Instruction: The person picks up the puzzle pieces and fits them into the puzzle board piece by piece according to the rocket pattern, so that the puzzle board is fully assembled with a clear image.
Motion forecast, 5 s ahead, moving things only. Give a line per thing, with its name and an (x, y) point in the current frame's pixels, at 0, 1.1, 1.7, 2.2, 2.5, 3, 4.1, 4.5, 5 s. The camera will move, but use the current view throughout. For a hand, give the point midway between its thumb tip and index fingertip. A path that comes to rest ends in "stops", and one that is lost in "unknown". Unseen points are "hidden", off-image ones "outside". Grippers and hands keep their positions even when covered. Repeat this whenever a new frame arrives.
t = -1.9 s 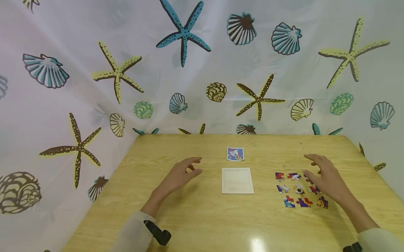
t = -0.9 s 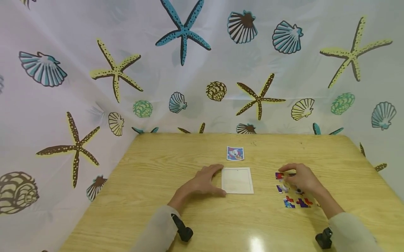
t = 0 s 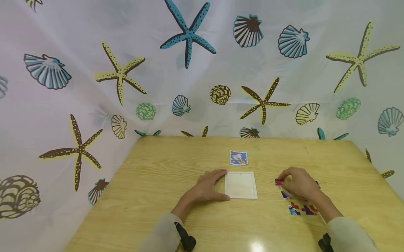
red and blue corner puzzle piece: (279, 182) (254, 179) (235, 180) (231, 177) stops
right hand: (262, 177) (239, 175) (222, 176) (218, 173) (222, 168) (254, 159) (278, 178) stops

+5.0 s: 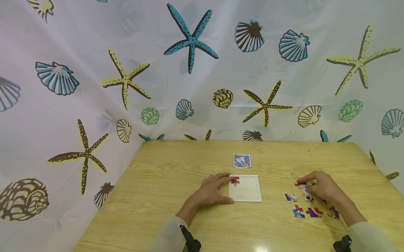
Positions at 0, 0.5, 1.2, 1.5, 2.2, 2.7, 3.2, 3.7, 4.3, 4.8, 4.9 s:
red, white and blue edge puzzle piece: (302, 185) (301, 184) (291, 178) (283, 178) (266, 181) (256, 181) (250, 180) (247, 180) (243, 180) stops
right hand: (281, 180) (282, 179) (272, 174) (265, 174) (251, 176) (241, 176) (236, 177) (233, 177) (230, 175) stops

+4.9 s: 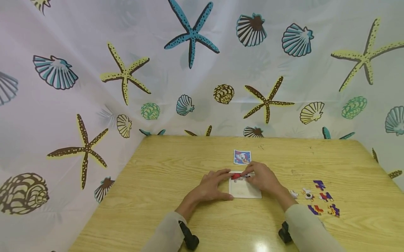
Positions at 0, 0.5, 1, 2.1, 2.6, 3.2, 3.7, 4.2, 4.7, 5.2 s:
dark blue corner puzzle piece: (319, 185) (319, 185) (319, 185) (319, 185) (319, 185) (319, 185) (319, 185) (319, 183) (315, 180) (302, 175)
right hand: (229, 173) (230, 172) (233, 170) (250, 169) (263, 169) (275, 168) (290, 172) (296, 176) (291, 173) (279, 170)

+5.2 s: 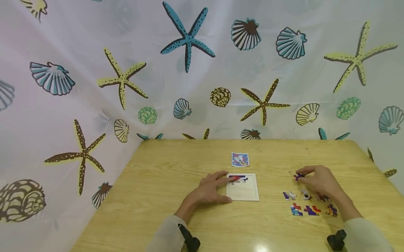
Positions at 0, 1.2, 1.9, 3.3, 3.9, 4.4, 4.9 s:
dark blue corner puzzle piece: (299, 176) (268, 175) (253, 178) (250, 179) stops
right hand: (276, 171) (251, 171) (238, 173) (244, 171) (259, 177) (265, 182) (271, 186)

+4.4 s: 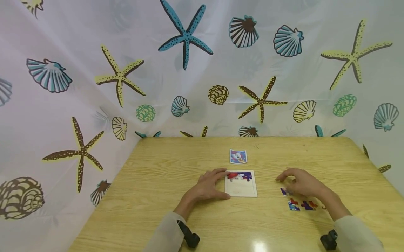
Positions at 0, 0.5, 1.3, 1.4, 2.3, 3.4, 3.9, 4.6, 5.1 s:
blue and white edge puzzle piece: (285, 191) (285, 191) (286, 191) (285, 191) (253, 183) (233, 182) stops
right hand: (263, 179) (268, 182) (266, 185) (265, 184) (238, 178) (219, 178) (219, 178) (221, 177) (231, 173)

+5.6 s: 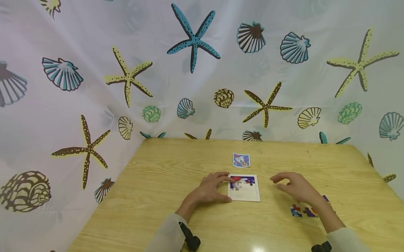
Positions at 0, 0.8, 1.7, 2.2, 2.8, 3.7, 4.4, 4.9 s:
white center puzzle piece with dark spot: hidden (307, 199) (306, 196) (305, 195) (299, 194) (267, 184) (248, 184) (244, 186)
right hand: (256, 176) (275, 181) (283, 187) (282, 187) (277, 185) (250, 178) (234, 180) (230, 180)

